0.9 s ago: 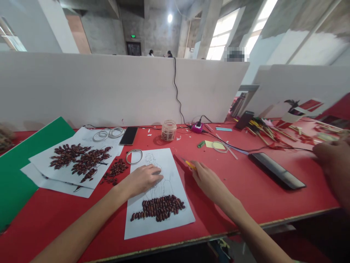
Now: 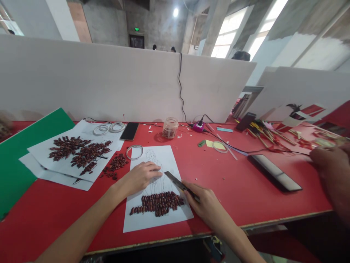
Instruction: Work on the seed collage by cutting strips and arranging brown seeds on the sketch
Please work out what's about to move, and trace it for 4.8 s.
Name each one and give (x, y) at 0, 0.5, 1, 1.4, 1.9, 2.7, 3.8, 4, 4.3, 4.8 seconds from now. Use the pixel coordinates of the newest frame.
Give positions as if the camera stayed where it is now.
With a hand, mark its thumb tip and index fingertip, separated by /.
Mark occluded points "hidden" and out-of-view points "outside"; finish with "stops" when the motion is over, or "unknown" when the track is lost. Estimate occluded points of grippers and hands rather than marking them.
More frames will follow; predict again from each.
right hand: (185, 190)/(179, 184) (186, 190)/(178, 185) (186, 189)/(179, 185) (185, 189)/(179, 185) (186, 193)/(178, 183) (193, 196)/(179, 188) (187, 193)/(179, 185) stops

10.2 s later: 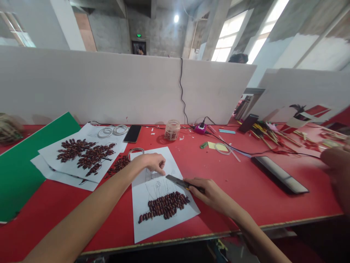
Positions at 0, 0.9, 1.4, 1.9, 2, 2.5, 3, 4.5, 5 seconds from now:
yellow utility knife: (185, 184) (179, 191) (182, 193) (185, 187) stops
left hand: (163, 176)/(160, 170) (163, 175)/(160, 170) (163, 177)/(161, 170) (155, 176)/(163, 177) (154, 180)/(163, 179) (154, 179)/(163, 179) (153, 180)/(163, 180) (152, 180)/(164, 180) (155, 177)/(164, 177)
right hand: (190, 186)/(181, 181) (189, 202)/(178, 194) (193, 202)/(179, 194) (191, 191)/(182, 182) stops

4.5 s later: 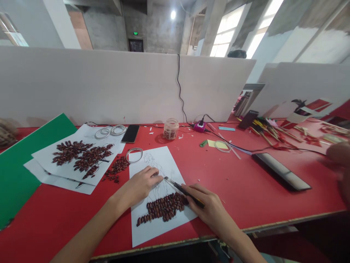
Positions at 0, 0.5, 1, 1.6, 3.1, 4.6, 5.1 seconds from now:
left hand: (150, 181)/(163, 181) (154, 178)/(163, 178) (161, 177)/(162, 177) (161, 176)/(162, 179) (154, 182)/(164, 181) stops

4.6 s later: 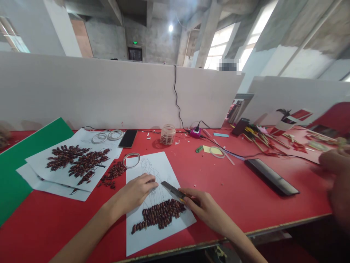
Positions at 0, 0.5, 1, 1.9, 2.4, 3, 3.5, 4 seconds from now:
right hand: (184, 197)/(176, 190) (185, 204)/(173, 196) (187, 201)/(176, 191) stops

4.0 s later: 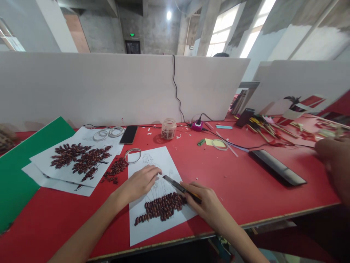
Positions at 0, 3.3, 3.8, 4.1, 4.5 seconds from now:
yellow utility knife: (182, 188) (175, 190) (175, 189) (176, 188) (179, 188)

